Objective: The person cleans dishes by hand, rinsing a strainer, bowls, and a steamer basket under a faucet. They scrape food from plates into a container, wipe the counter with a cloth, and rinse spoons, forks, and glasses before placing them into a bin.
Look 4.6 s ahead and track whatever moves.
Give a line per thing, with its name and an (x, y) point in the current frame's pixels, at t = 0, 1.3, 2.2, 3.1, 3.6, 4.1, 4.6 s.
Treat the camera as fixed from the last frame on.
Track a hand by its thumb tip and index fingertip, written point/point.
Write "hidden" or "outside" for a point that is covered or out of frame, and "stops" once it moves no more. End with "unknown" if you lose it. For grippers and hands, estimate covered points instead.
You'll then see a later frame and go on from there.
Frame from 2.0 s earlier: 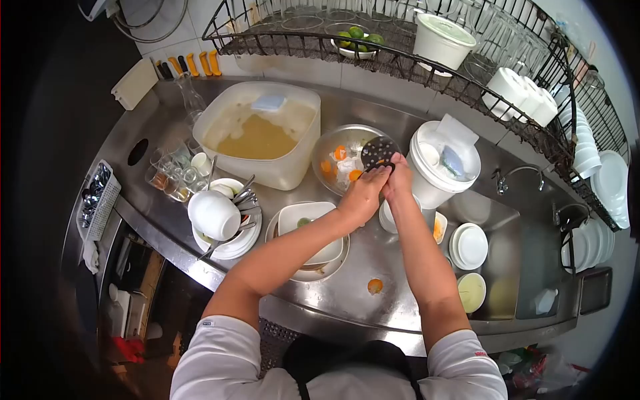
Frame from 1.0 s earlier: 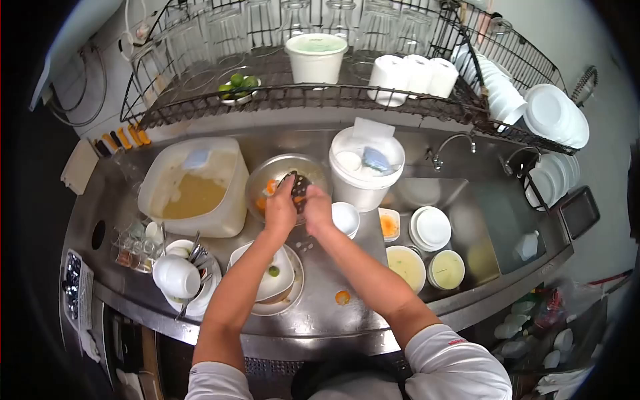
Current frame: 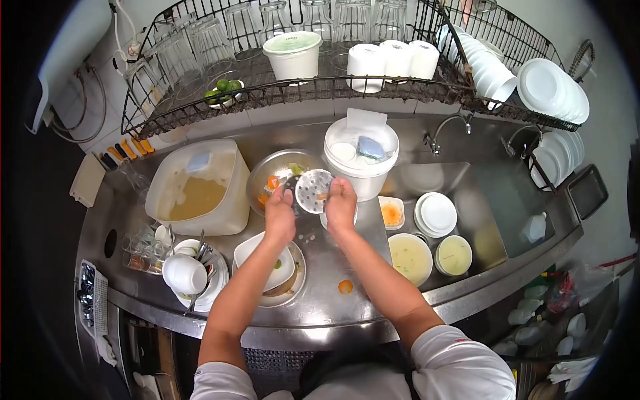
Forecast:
dark perforated metal disc: (291, 192) (528, 274) (539, 247) (552, 243) (564, 279) (531, 248) (465, 216)
silver perforated metal disc: (315, 190) hidden hidden hidden hidden (534, 248) hidden
left hand: (287, 190)/(290, 183) (502, 266)/(499, 263) (366, 162)/(354, 149) (327, 137)/(328, 128) (472, 205)/(467, 202) (532, 244)/(527, 240) (463, 216)/(464, 212)
right hand: (335, 180)/(330, 179) (530, 274)/(531, 267) (546, 243)/(544, 242) (560, 242)/(557, 241) (573, 279)/(567, 282) (532, 230)/(529, 240) (472, 213)/(458, 218)

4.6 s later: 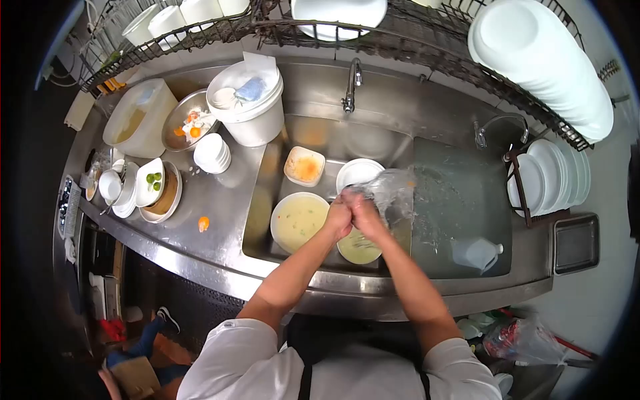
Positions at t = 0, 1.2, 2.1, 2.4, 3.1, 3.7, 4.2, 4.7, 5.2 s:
dark perforated metal disc: (353, 197) (357, 184) (342, 183) (342, 187) (352, 188) (345, 185) (343, 182) (469, 14) hidden
silver perforated metal disc: hidden (364, 180) (363, 172) (349, 181) (408, 174) (410, 183) (348, 179) (469, 14) hidden
left hand: (353, 195)/(358, 191) (355, 186)/(362, 180) (336, 178)/(353, 179) (346, 183)/(355, 179) (369, 192)/(359, 182) (354, 189)/(363, 192) (343, 187)/(348, 186) (232, 215)/(237, 213) (165, 218)/(167, 216)
right hand: (354, 195)/(342, 195) (381, 182)/(388, 178) (379, 175)/(386, 169) (361, 185)/(369, 177) (426, 177)/(428, 167) (431, 184)/(428, 177) (357, 193)/(361, 187) outside (420, 58)/(437, 41)

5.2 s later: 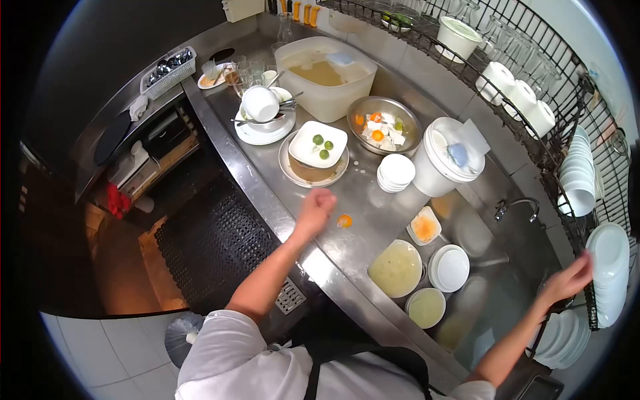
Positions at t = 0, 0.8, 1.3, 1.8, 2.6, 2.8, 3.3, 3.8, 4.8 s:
white square dish: (318, 144) (327, 141) (326, 85) (432, 240) (428, 226) stops
small green limes: (323, 146) (330, 146) (364, 132) (392, 122) stops
small white sauce bowl: hidden hidden (320, 151) (320, 151) (322, 152) (320, 126) (360, 219) (437, 255) (440, 264)
left hand: (335, 197)/(331, 194) (302, 133)/(298, 130) (306, 76)/(306, 71) (367, 224)/(363, 215) (312, 137)/(309, 132) (309, 114)/(310, 108) (355, 203)/(354, 198) (449, 244)/(447, 245) (449, 259)/(441, 264)
right hand: (584, 259)/(590, 254) (341, 176)/(350, 155) (361, 113)/(373, 99) (439, 252)/(439, 251) (438, 225)/(434, 229) (427, 219)/(424, 224) (454, 228)/(467, 236) (487, 234)/(482, 240) (463, 265)/(463, 266)

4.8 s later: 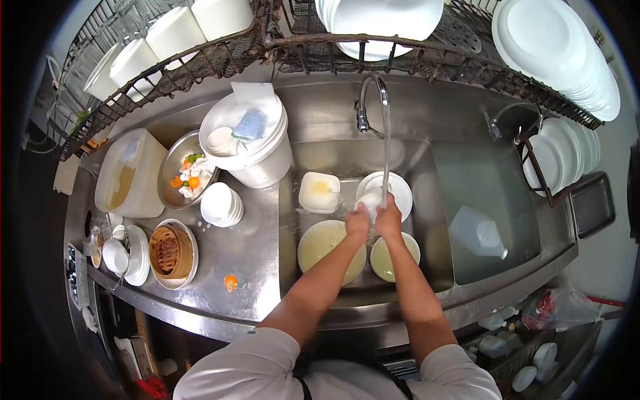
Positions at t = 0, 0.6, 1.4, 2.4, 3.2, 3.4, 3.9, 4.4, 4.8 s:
small white sauce bowl: (372, 203) (384, 203) (385, 197) stops
cut translucent plastic jug: (477, 232) (477, 232) (477, 232) (477, 232) (461, 241) (467, 221) (415, 183) (310, 142) (306, 141)
blue and green sponge: (250, 125) (250, 125) (250, 125) (250, 125) (269, 120) (261, 119) (268, 118) (248, 107) (243, 101)
left hand: (363, 205)/(364, 212) (377, 204)/(379, 213) (202, 115)/(198, 110) (238, 131)/(240, 114) (266, 141)/(256, 111) (245, 147)/(235, 113) (264, 133)/(252, 117) (253, 129)/(233, 120) (250, 115)/(240, 123)
right hand: (377, 202)/(382, 200) (385, 187)/(381, 186) (350, 124)/(350, 120) (489, 207)/(502, 213) (468, 217)/(470, 228) (481, 230)/(476, 234) (459, 208)/(450, 204) (306, 125)/(346, 149) (308, 124)/(333, 149)

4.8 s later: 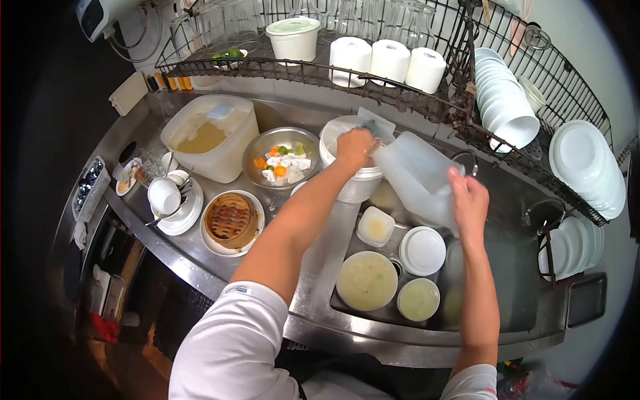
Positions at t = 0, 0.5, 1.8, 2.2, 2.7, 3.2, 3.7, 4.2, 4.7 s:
cut translucent plastic jug: (420, 180) (498, 275) (501, 250) stops
bamboo steamer basket: (231, 220) (237, 220) (411, 288) (443, 312) (481, 261) (565, 304) outside outside hidden
left hand: (378, 142)/(364, 143) (232, 213)/(221, 198) (368, 290)/(382, 270) (431, 317)/(418, 301) (454, 268)/(450, 255) (533, 268)/(526, 261) (549, 339)/(547, 323) (518, 312)/(509, 298) (297, 319)/(292, 315)
right hand: (453, 171)/(455, 191) (510, 272)/(506, 281) (413, 308)/(418, 310) (507, 285)/(497, 290) (495, 265)/(487, 262) (514, 307)/(538, 281) outside outside (548, 358)/(546, 357)

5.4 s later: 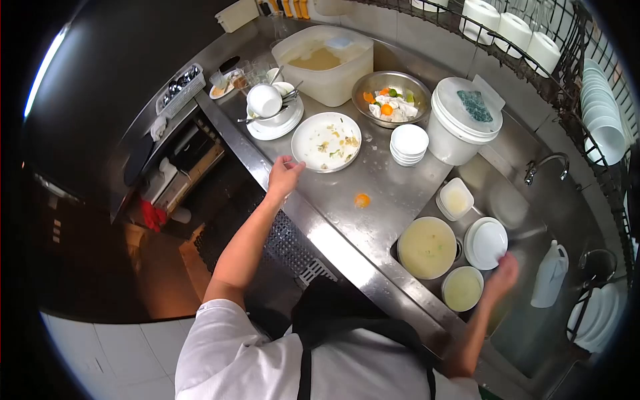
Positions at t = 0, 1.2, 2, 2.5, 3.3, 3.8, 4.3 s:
round white plate: (326, 142) (377, 58) (369, 40) (385, 109) (447, 251) (429, 246) (284, 139)
left hand: (301, 163)/(290, 159) (350, 56)/(355, 48) (355, 43)/(357, 29) (353, 111)/(356, 105) (337, 165)/(338, 154) (261, 107)/(255, 96) (254, 81)/(258, 91)
right hand: (508, 259)/(506, 254) (355, 75)/(364, 54) (371, 83)/(376, 84) (416, 153)/(428, 159) (468, 256)/(474, 252) (454, 244)/(464, 245) (249, 108)/(259, 76)

